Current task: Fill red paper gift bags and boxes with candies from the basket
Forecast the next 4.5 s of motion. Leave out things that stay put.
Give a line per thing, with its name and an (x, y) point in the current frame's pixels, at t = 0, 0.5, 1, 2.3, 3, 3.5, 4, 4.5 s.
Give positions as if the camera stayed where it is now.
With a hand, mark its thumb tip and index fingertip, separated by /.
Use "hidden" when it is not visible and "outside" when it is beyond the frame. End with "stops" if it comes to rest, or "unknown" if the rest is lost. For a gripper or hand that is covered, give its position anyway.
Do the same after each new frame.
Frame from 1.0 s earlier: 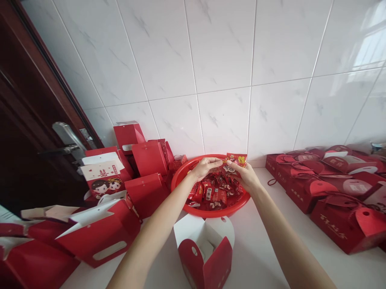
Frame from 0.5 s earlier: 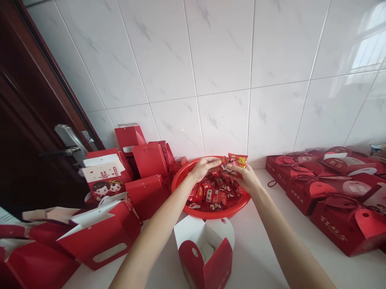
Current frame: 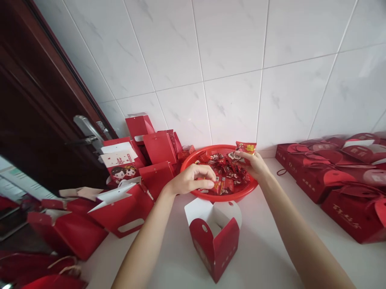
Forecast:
large red candy packet with gold character and wedding couple: (245, 149) (239, 149) (234, 152) (232, 152) (218, 161) (211, 158) stops
dark red candy packet with white picture: (235, 156) (227, 160) (212, 162) (208, 201) (211, 239) stops
left hand: (216, 187)/(213, 187) (219, 176)/(219, 174) (216, 166)/(213, 164) (212, 185)/(209, 191) (210, 162)/(211, 165) (202, 156)/(202, 160) (203, 158)/(201, 169) (208, 163)/(205, 170)
right hand: (233, 153)/(238, 151) (226, 157)/(229, 155) (219, 161)/(219, 157) (219, 156)/(218, 158) (216, 158)/(213, 156) (210, 176)/(203, 159) (211, 177)/(207, 169) (211, 176)/(207, 171)

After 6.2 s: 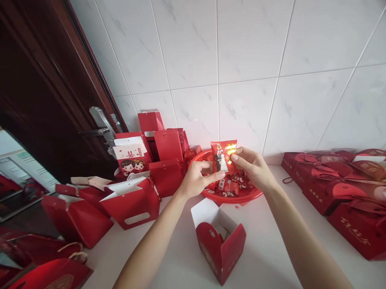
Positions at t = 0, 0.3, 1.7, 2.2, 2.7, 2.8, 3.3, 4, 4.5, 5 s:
large red candy packet with gold character and wedding couple: (224, 156) (221, 165) (221, 232) stops
left hand: (227, 173)/(227, 171) (222, 196)/(217, 195) unknown
right hand: (232, 156)/(232, 159) (227, 164)/(233, 165) unknown

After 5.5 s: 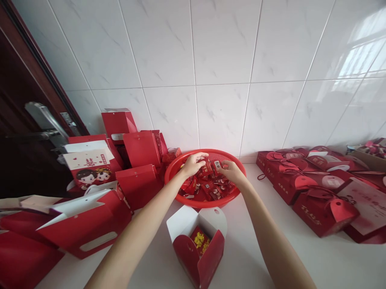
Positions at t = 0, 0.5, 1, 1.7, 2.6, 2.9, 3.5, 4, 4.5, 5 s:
small red candy packet with white label: (217, 165) (217, 166) (217, 166) (220, 163) (221, 163) (223, 161) (224, 161) (228, 159) stops
left hand: (205, 162)/(210, 156) (202, 167)/(210, 166) (210, 168)/(210, 167) (211, 166)/(205, 171) (210, 196)/(217, 191) (212, 183)/(208, 186) (209, 176)/(210, 181) (212, 174)/(220, 167) (212, 176)/(208, 178) (224, 180)/(221, 176)
right hand: (216, 169)/(217, 168) (216, 170)/(218, 169) (216, 170)/(218, 167) (219, 165)/(223, 165) (220, 164)/(222, 163) (222, 163)/(223, 161) (223, 162)/(223, 161) (226, 158)/(227, 158) stops

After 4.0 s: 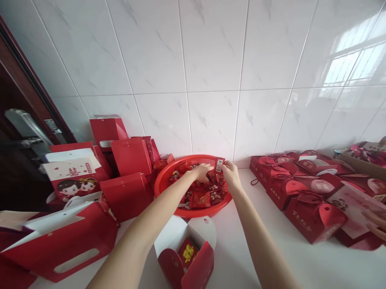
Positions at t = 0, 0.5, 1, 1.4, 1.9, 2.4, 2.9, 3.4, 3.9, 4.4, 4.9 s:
small red candy packet with pale print: hidden hidden hidden hidden (203, 171) (203, 169) (207, 173) (214, 173) stops
left hand: (205, 180)/(213, 173) (205, 182)/(200, 185) (218, 187)/(214, 182) (208, 190)/(209, 185) (201, 178)/(202, 177) (199, 170)/(197, 176) (205, 172)/(206, 177) (202, 185)/(206, 180) (200, 191)/(202, 184) (203, 191)/(207, 186) (203, 195)/(208, 191)

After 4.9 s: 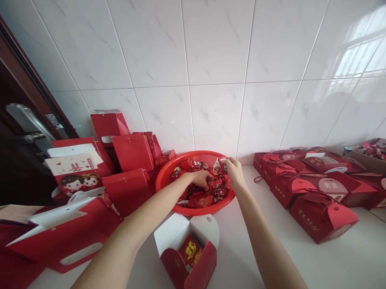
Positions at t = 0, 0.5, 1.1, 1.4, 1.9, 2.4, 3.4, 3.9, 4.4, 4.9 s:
left hand: (206, 191)/(211, 188) (205, 183)/(212, 178) (204, 163)/(209, 163) (207, 165)/(208, 160) (207, 166)/(210, 160) (207, 168)/(210, 160) (200, 187)/(203, 177) (201, 190)/(203, 184) (204, 179)/(210, 171) (207, 168)/(207, 165)

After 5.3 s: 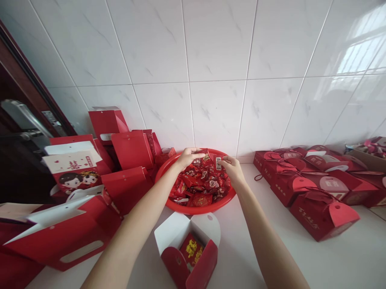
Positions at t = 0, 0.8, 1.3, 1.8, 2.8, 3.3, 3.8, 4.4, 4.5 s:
left hand: (208, 156)/(205, 153) (210, 156)/(206, 157) (211, 156)/(206, 160) (211, 163)/(213, 156) (208, 156)/(209, 151) (212, 164)/(214, 157) (198, 180)/(202, 176) (208, 166)/(204, 167) (209, 160)/(206, 162)

